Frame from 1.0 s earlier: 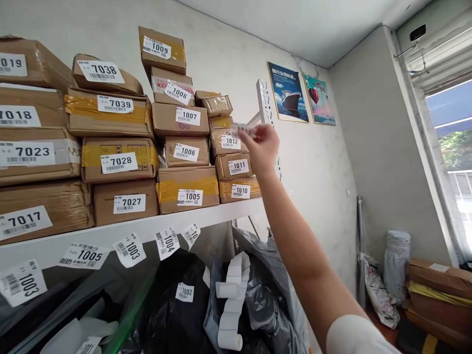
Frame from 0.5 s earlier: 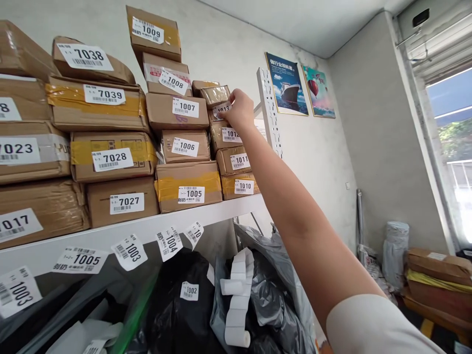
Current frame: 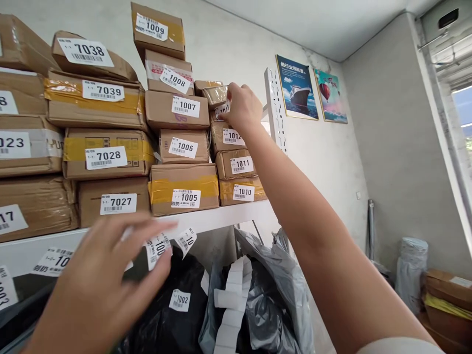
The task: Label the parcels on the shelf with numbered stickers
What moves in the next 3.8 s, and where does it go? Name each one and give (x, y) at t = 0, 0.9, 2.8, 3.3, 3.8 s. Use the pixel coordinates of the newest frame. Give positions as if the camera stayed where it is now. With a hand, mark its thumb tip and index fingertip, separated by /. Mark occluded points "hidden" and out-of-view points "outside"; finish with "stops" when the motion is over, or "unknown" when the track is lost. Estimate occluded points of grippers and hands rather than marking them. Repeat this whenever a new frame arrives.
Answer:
small taped brown parcel: (215, 95) (226, 92) stops
left hand: (178, 226)/(184, 192) (227, 102)/(206, 92) (218, 108)/(224, 83) (218, 106)/(225, 82) (219, 119)/(227, 82)
right hand: (222, 118)/(228, 100) (232, 114)/(230, 111) unknown

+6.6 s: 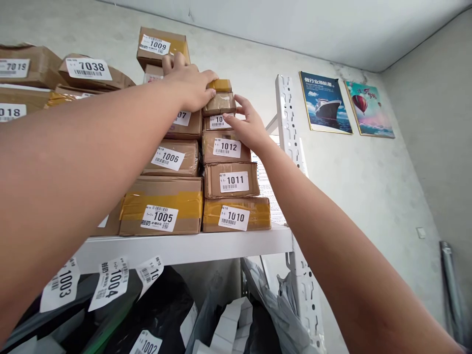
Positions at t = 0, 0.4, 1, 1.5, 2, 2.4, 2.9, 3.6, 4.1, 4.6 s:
left hand: (221, 90)/(191, 96) (217, 91)/(186, 93) (170, 44)/(160, 21) outside unknown
right hand: (225, 114)/(232, 95) (264, 132)/(256, 140) (258, 147)/(268, 136) (252, 287)/(264, 271) (136, 289)/(163, 287) (143, 301)/(175, 290) (138, 306)/(168, 289) (65, 353)/(106, 334) (20, 325)/(65, 315) outside

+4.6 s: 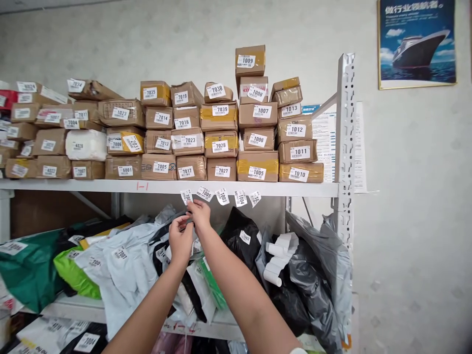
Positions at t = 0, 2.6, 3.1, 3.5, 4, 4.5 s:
curled white label backing strip: (280, 256) (280, 256) (280, 255) (278, 252) (281, 245) (216, 225)
long white label backing strip: (184, 245) (184, 245) (184, 245) (184, 245) (188, 242) (187, 234)

